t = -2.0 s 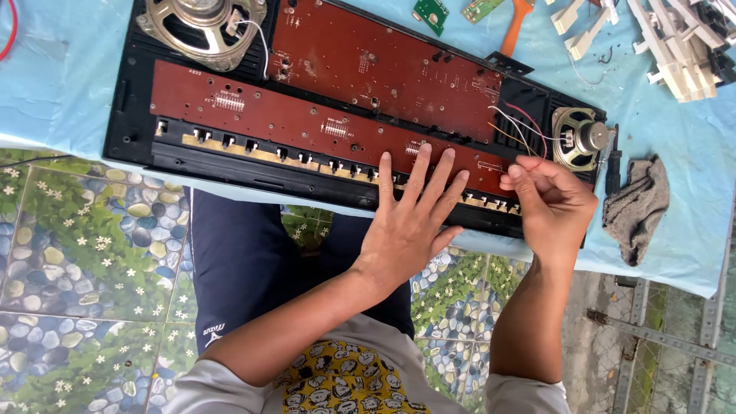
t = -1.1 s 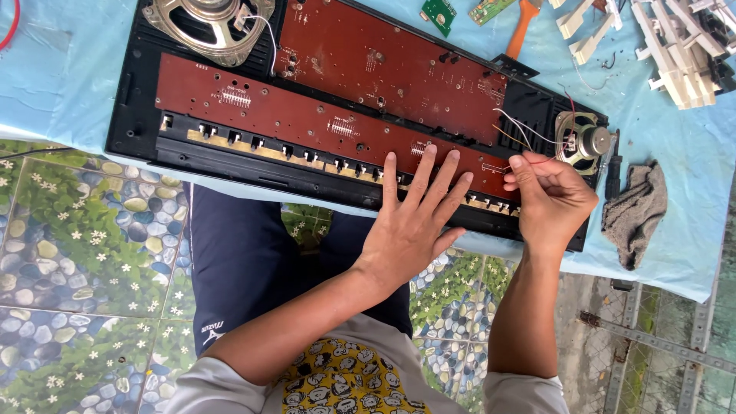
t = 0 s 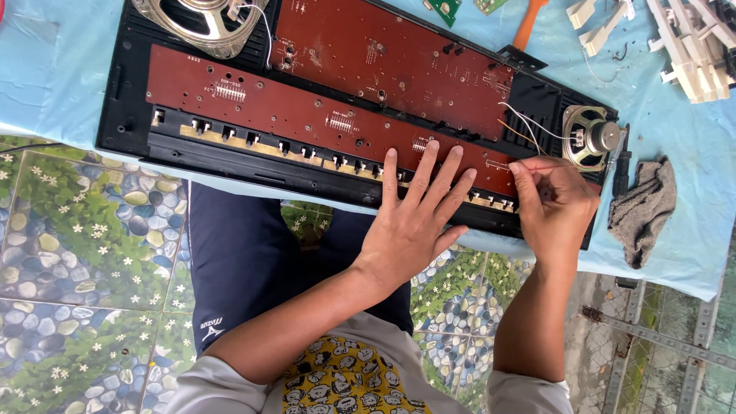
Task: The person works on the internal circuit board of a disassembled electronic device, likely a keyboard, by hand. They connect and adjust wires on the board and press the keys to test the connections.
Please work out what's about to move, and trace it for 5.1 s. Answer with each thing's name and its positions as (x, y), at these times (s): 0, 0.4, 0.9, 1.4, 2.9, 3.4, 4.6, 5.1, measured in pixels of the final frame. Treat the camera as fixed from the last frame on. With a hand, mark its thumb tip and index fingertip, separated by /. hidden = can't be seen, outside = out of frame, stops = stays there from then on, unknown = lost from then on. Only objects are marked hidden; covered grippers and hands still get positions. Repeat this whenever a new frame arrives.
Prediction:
thin red wire: (554, 168) (550, 169) (550, 170) (551, 171) (553, 178) (560, 174) (565, 157) (564, 151)

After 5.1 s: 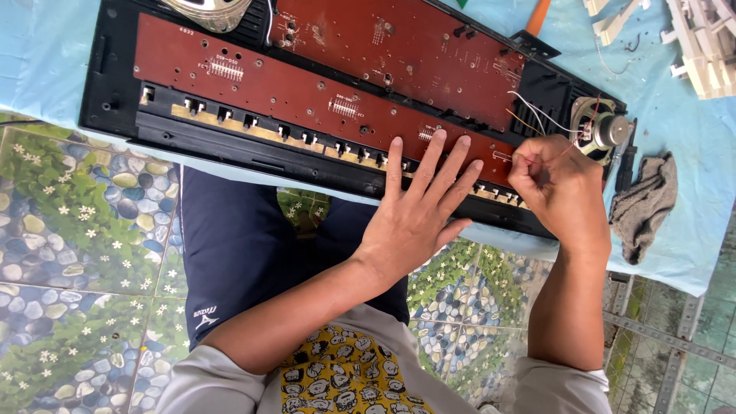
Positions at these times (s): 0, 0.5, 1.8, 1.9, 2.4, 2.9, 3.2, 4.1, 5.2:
left hand: (470, 221)/(478, 157) (497, 214)/(508, 151) (516, 220)/(515, 157) stops
right hand: (520, 166)/(520, 163) (525, 155)/(525, 148) (535, 95)/(536, 92) (535, 102)/(534, 98) (532, 101)/(536, 95) (531, 99)/(535, 85) (530, 80)/(530, 75) (530, 77)/(522, 62) (528, 79)/(528, 71)

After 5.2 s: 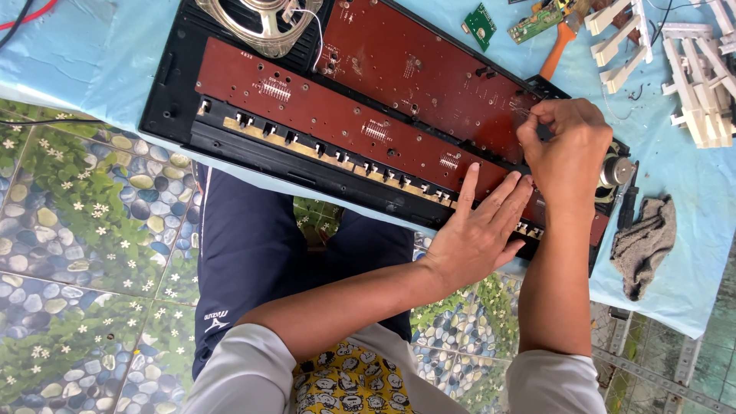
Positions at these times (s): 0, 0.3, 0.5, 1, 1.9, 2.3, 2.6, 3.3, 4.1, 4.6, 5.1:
right hand: (537, 120)/(538, 113) (534, 125)/(534, 111) (529, 124)/(529, 109) (527, 123)/(529, 111) (527, 121)/(529, 116) (526, 121)/(528, 116) stops

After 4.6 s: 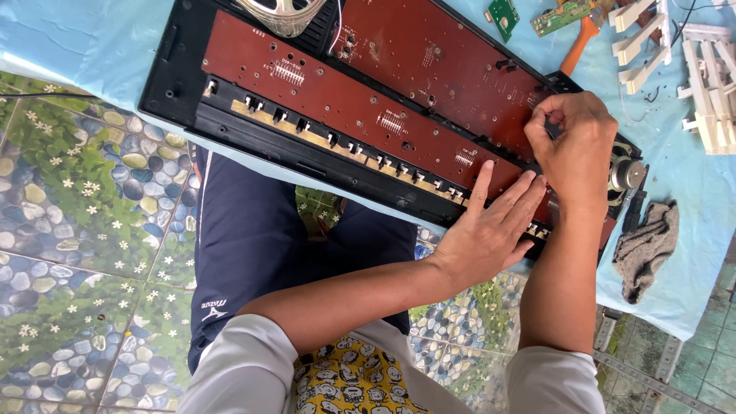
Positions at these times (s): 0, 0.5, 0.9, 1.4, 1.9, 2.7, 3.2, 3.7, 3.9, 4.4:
left hand: (531, 244)/(537, 187) (531, 245)/(536, 188) (531, 244)/(536, 188) (530, 244)/(537, 188) (530, 244)/(537, 188) (530, 244)/(536, 188) (540, 211)/(538, 164) (530, 125)/(537, 111) (523, 127)/(536, 94) (527, 129)/(540, 108)

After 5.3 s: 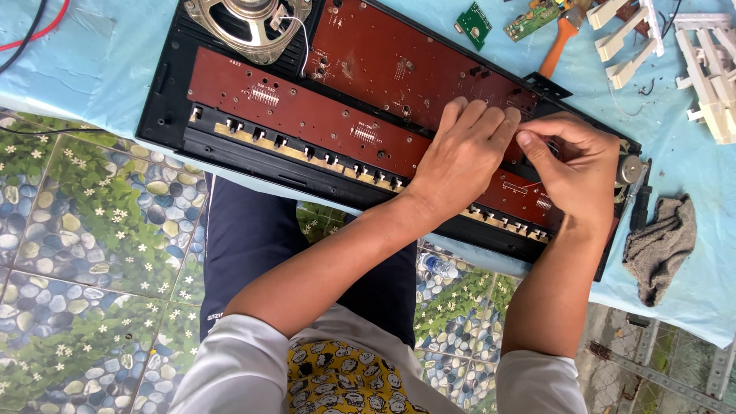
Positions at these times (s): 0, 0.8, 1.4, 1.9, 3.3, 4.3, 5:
thin red wire: (530, 185) (533, 189) (529, 189) (531, 188) hidden hidden (541, 153)
left hand: (501, 138)/(510, 106) (531, 136)/(511, 118) (508, 144)/(509, 139) (522, 127)/(496, 151) (534, 184)/(527, 163) (521, 243)/(514, 185) (522, 237)/(515, 185)

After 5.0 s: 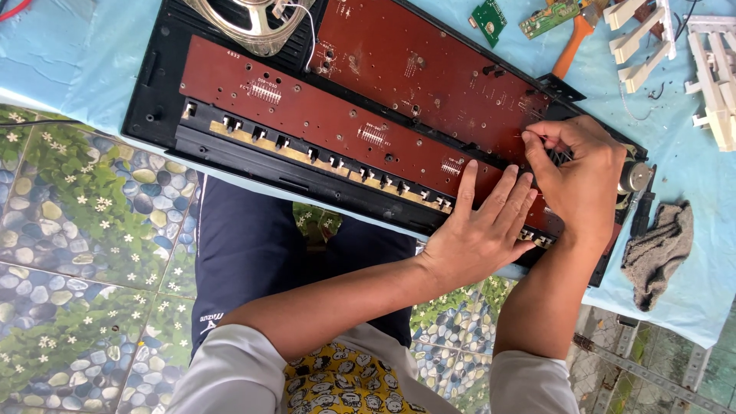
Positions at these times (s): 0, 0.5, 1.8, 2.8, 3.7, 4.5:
right hand: (532, 140)/(536, 125) (535, 143)/(539, 133) (533, 144)/(537, 133) (530, 143)/(534, 129) (534, 120)/(537, 114) (535, 122)/(535, 119)

